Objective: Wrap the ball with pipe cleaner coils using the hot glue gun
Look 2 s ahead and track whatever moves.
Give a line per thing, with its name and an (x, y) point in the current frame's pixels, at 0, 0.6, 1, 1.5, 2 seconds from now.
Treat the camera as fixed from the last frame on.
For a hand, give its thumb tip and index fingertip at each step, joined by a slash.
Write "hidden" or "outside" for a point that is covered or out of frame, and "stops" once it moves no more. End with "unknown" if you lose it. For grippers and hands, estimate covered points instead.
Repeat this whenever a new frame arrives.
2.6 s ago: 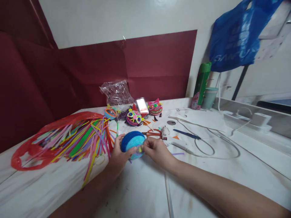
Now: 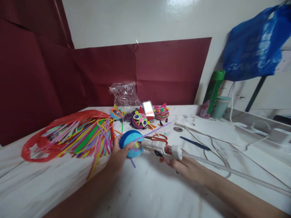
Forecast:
right hand: (165, 157)/(161, 163) (165, 159)/(163, 165) (167, 159)/(165, 165) (168, 159)/(166, 165) (168, 161)/(167, 167)

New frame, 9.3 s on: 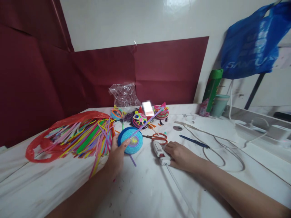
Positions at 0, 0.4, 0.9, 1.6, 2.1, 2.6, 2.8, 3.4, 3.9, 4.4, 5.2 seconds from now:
blue pipe cleaner wrapped ball: (130, 140) (132, 142) (141, 147) (144, 148) stops
purple pipe cleaner: (145, 124) (147, 129) (158, 150) (158, 154) stops
left hand: (128, 138)/(122, 132) (130, 140)/(125, 134) (143, 148)/(132, 135) (142, 146)/(136, 137) (147, 152)/(137, 139) (147, 152)/(136, 137) (149, 153)/(137, 138) (147, 152)/(136, 137) (150, 153)/(137, 138) (147, 151)/(135, 137) (146, 151)/(134, 137)
right hand: (163, 159)/(165, 157) (167, 159)/(161, 153) (157, 151)/(154, 152) (154, 152)/(158, 156) (154, 154)/(157, 158) stops

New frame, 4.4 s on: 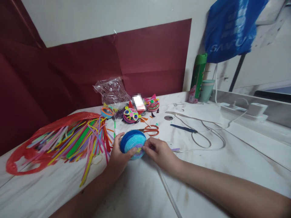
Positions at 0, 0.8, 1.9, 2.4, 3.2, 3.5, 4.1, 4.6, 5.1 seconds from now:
blue pipe cleaner wrapped ball: (133, 144) (133, 144) (133, 143) (135, 143) (134, 143) (134, 144) (132, 143) (120, 138) (124, 140)
purple pipe cleaner: (146, 148) (146, 148) (145, 148) (145, 148) (144, 147) (145, 148) (149, 141) (129, 124) (141, 129)
left hand: (136, 146)/(125, 134) (136, 146)/(124, 134) (136, 145)/(124, 133) (138, 147)/(126, 134) (137, 146)/(125, 134) (138, 147)/(126, 134) (132, 142)/(125, 134) (116, 135)/(115, 133) (124, 139)/(117, 132)
right hand: (144, 147)/(147, 151) (144, 147)/(147, 152) (144, 148)/(144, 151) (144, 148)/(146, 152) (143, 146)/(148, 153) (143, 148)/(148, 154) (147, 142)/(145, 143) (161, 153)/(158, 152) (152, 143)/(146, 140)

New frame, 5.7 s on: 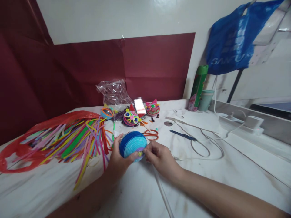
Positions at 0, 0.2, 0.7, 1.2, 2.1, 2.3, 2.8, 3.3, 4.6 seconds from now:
blue pipe cleaner wrapped ball: (133, 145) (134, 146) (132, 146) (133, 147) (134, 148) (134, 149) (131, 148) (116, 140) (119, 142)
white hot glue gun: hidden hidden hidden hidden hidden hidden (148, 156) (148, 156) (141, 152)
purple pipe cleaner: (145, 150) (145, 150) (144, 150) (143, 153) (143, 154) (143, 155) (144, 149) (130, 127) (137, 134)
left hand: (137, 150)/(123, 135) (137, 150)/(125, 137) (134, 147)/(123, 136) (138, 151)/(125, 136) (137, 150)/(126, 138) (138, 152)/(127, 138) (132, 147)/(123, 137) (114, 136)/(111, 133) (120, 139)/(112, 134)
right hand: (144, 150)/(146, 155) (145, 151)/(148, 156) (143, 151)/(144, 156) (144, 152)/(146, 159) (144, 153)/(147, 158) (144, 155)/(146, 159) (149, 147)/(149, 150) (159, 158)/(157, 156) (150, 155)/(148, 159)

